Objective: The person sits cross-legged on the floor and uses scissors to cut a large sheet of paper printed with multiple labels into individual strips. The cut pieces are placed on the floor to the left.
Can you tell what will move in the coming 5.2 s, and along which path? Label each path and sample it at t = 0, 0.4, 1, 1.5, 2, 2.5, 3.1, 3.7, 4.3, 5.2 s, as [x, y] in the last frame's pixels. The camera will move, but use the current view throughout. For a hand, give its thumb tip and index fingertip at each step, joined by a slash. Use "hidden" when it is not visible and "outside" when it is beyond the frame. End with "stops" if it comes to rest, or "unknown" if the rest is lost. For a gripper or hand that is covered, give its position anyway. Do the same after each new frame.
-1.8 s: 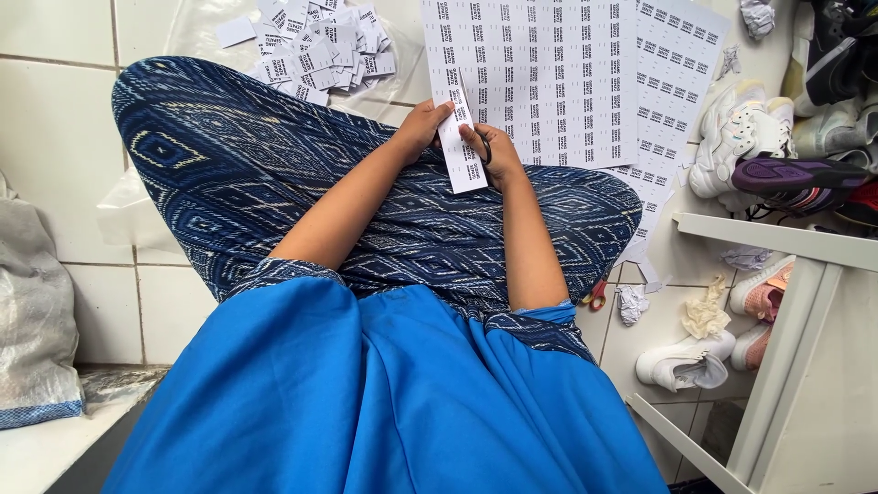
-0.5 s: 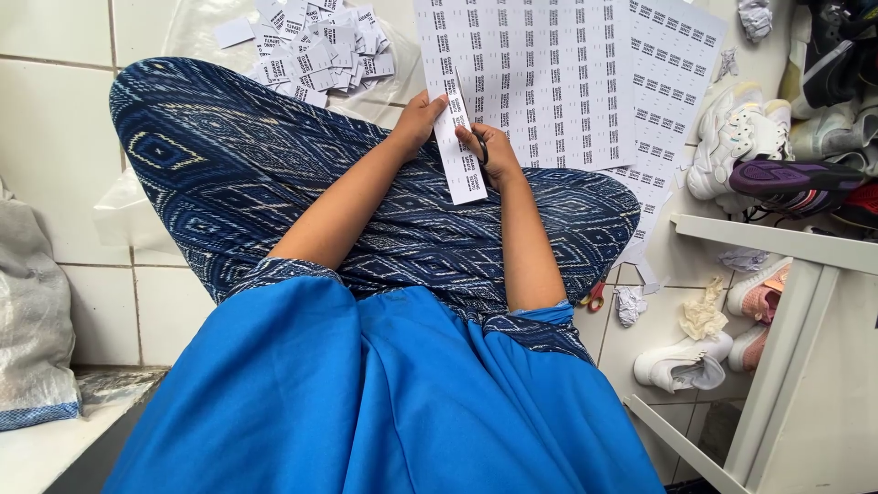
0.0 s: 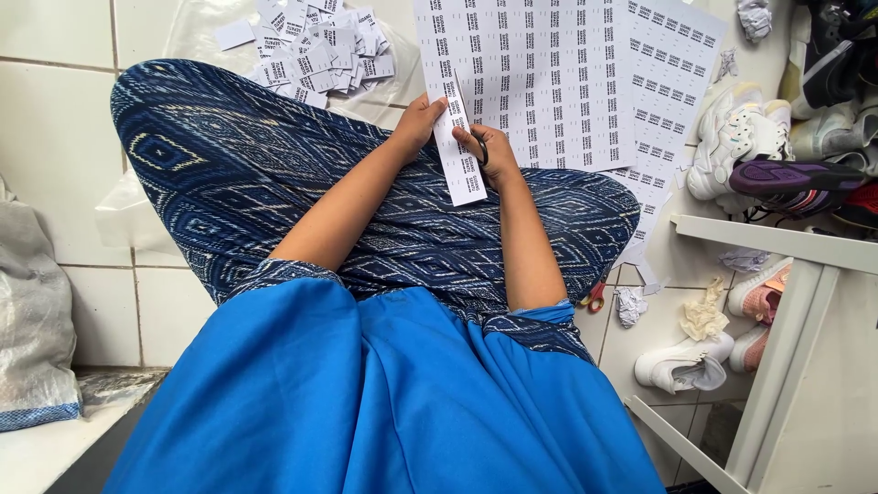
left hand: [444, 98]/[451, 100] [440, 84]/[448, 86] [446, 88]/[453, 92] [450, 90]/[454, 98] [448, 64]/[451, 69] [444, 69]/[451, 72] [443, 74]/[449, 78] [448, 78]/[453, 86] [446, 56]/[452, 58] [437, 52]/[442, 60]

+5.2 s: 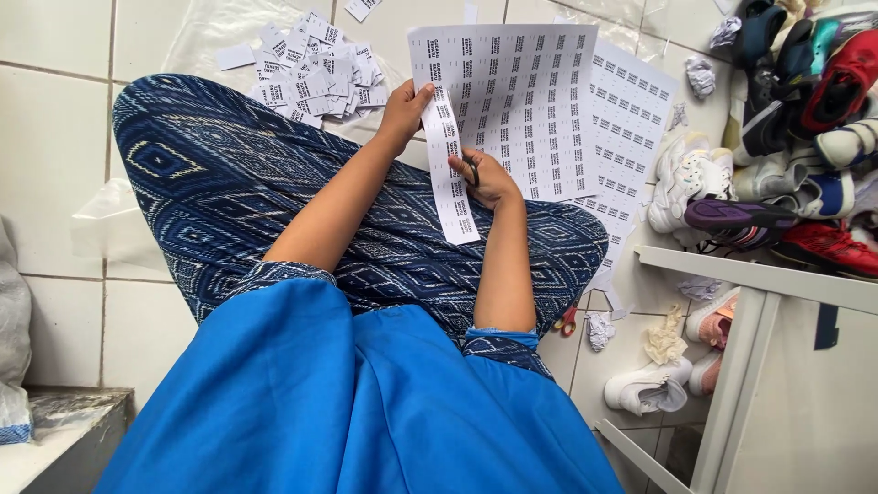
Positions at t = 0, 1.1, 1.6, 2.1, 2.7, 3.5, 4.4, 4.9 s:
black-handled scissors: [464, 156] [508, 153] [507, 161] [495, 127] [470, 149] [466, 157] [460, 135] [461, 133]
large printed label sheet: [513, 111] [497, 110] [494, 115] [501, 114] [501, 113] [499, 111] [518, 112] [520, 113]
left hand: [431, 85]/[435, 92] [432, 145]/[408, 108] [428, 171]/[415, 136] [429, 170]/[421, 137] [423, 150]/[395, 110] [413, 83]/[417, 79] [433, 123]/[437, 118] [444, 99]/[446, 99]
right hand: [447, 157]/[439, 157] [479, 165]/[496, 158] [481, 160]/[496, 156] [467, 134]/[485, 130] [439, 151]/[454, 152] [443, 163]/[452, 149] [456, 139]/[446, 144] [458, 136]/[445, 135]

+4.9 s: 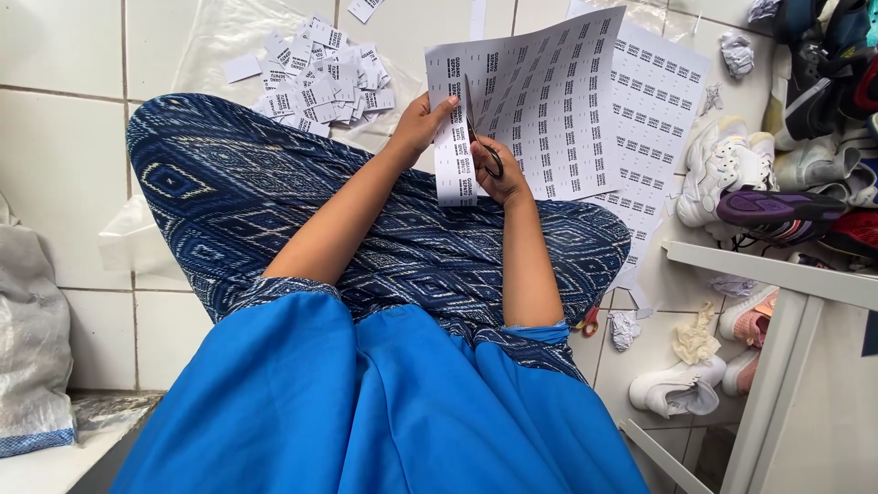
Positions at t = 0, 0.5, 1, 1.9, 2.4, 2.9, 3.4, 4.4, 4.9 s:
left hand: [454, 100]/[457, 98] [459, 108]/[460, 108] [459, 108]/[460, 107] [460, 103]/[462, 107] [459, 107]/[460, 113] [461, 111]/[462, 114] [463, 113]/[464, 116] stops
right hand: [470, 137]/[458, 136] [478, 137]/[462, 137] [472, 139]/[464, 145] [478, 141]/[462, 143] [475, 144]/[459, 136] [471, 138]/[473, 153] [472, 132]/[471, 150] [466, 134]/[468, 153] [466, 128]/[463, 144]

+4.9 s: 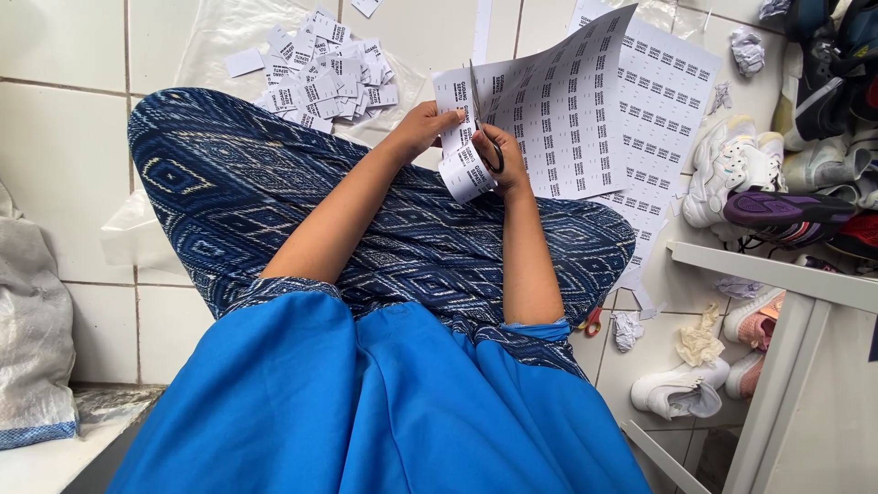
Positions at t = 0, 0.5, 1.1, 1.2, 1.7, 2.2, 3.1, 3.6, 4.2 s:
black-handled scissors: [479, 125] [478, 125] [478, 125] [478, 125] [489, 123] [530, 134] [610, 149] [463, 176] [458, 184]
printed label strip: hidden hidden hidden hidden [447, 121] [422, 102] [478, 130] [483, 129] [466, 117]
left hand: [463, 116]/[467, 117] [462, 115]/[466, 116] [463, 118]/[467, 120] [463, 119]/[467, 119] [437, 87]/[440, 95] [370, 55]/[357, 78] [407, 117]/[401, 110] [413, 125]/[412, 103] [408, 136]/[396, 112]
right hand: [468, 124]/[466, 141] [465, 128]/[466, 143] [464, 129]/[465, 138] [463, 129]/[464, 138] [481, 134]/[472, 133] [494, 154]/[503, 132] [576, 152]/[602, 146] [435, 185]/[445, 174] [437, 201]/[436, 177]

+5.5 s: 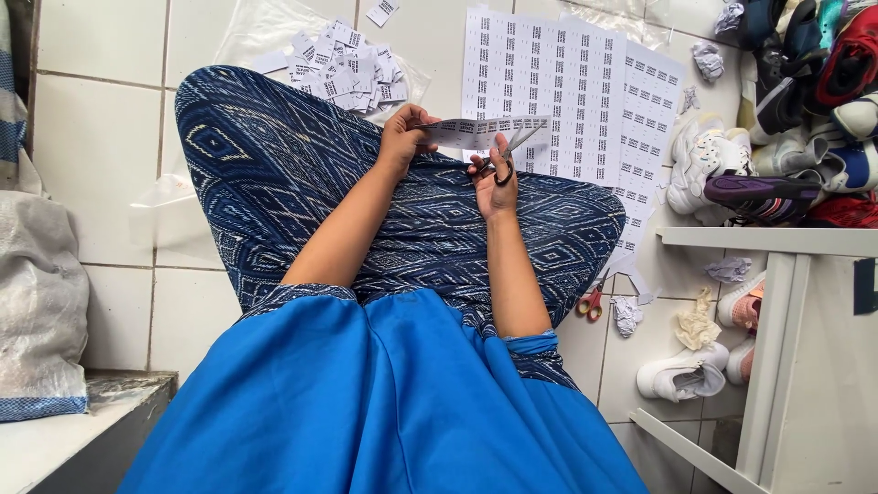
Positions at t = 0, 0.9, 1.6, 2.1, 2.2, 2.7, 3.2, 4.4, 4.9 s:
black-handled scissors: [505, 154] [520, 153] [517, 155] [490, 148] [490, 148] [491, 150] [474, 151] [458, 173] [456, 167]
printed label strip: [483, 130] [496, 131] [479, 129] [480, 133] [480, 133] [475, 127] [476, 127] [476, 107] [487, 123]
left hand: [431, 135]/[427, 121] [418, 132]/[415, 116] [414, 119]/[412, 113] [408, 113]/[413, 122] [407, 113]/[413, 123] [409, 113]/[413, 116] [408, 108]/[415, 114] [422, 117]/[412, 91] [439, 128]/[429, 105]
right hand: [492, 148]/[498, 134] [503, 147]/[510, 133] [499, 149]/[506, 138] [461, 163]/[483, 142] [463, 163]/[486, 141] [469, 162]/[485, 145] [449, 169]/[468, 151] [443, 183]/[448, 185] [442, 172]/[437, 172]

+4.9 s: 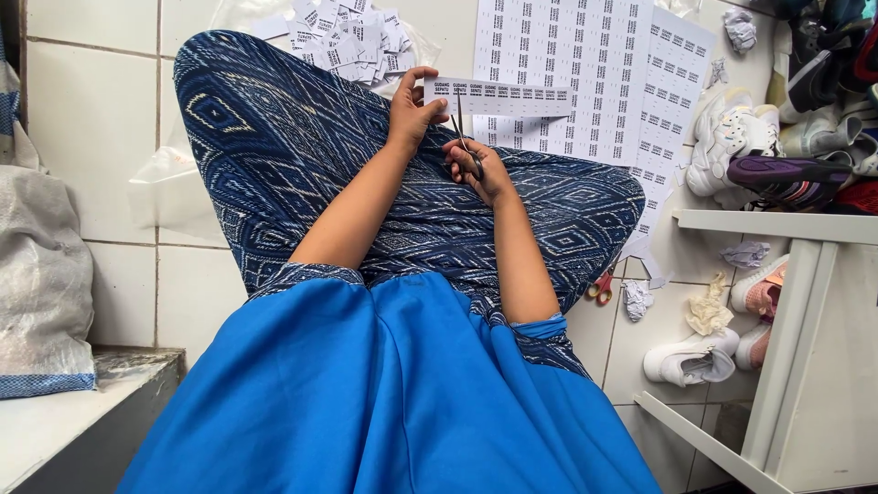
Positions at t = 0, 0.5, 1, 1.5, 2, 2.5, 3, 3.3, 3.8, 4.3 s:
black-handled scissors: [464, 144] [465, 141] [464, 139] [465, 139] [460, 144] [599, 27] [648, 36] [577, 74] [482, 138] [469, 141]
printed label strip: [498, 97] [499, 98] [503, 98] [505, 98] [490, 75] [507, 47] [517, 30] [467, 33] [387, 45] [382, 67]
left hand: [447, 102]/[436, 76] [445, 105]/[439, 77] [447, 107]/[437, 71] [447, 102]/[439, 89] [426, 82]/[421, 72] outside [532, 124]/[535, 88] [494, 67]/[488, 64] [436, 83]/[426, 78] [445, 94]/[430, 90]
right hand: [449, 149]/[444, 149] [451, 145]/[445, 144] [451, 145]/[445, 143] [450, 146]/[445, 144] [443, 161]/[443, 154] [559, 15]/outside [594, 34]/[618, 31] [536, 76]/[553, 74] [447, 144]/[468, 136] [442, 151]/[453, 145]

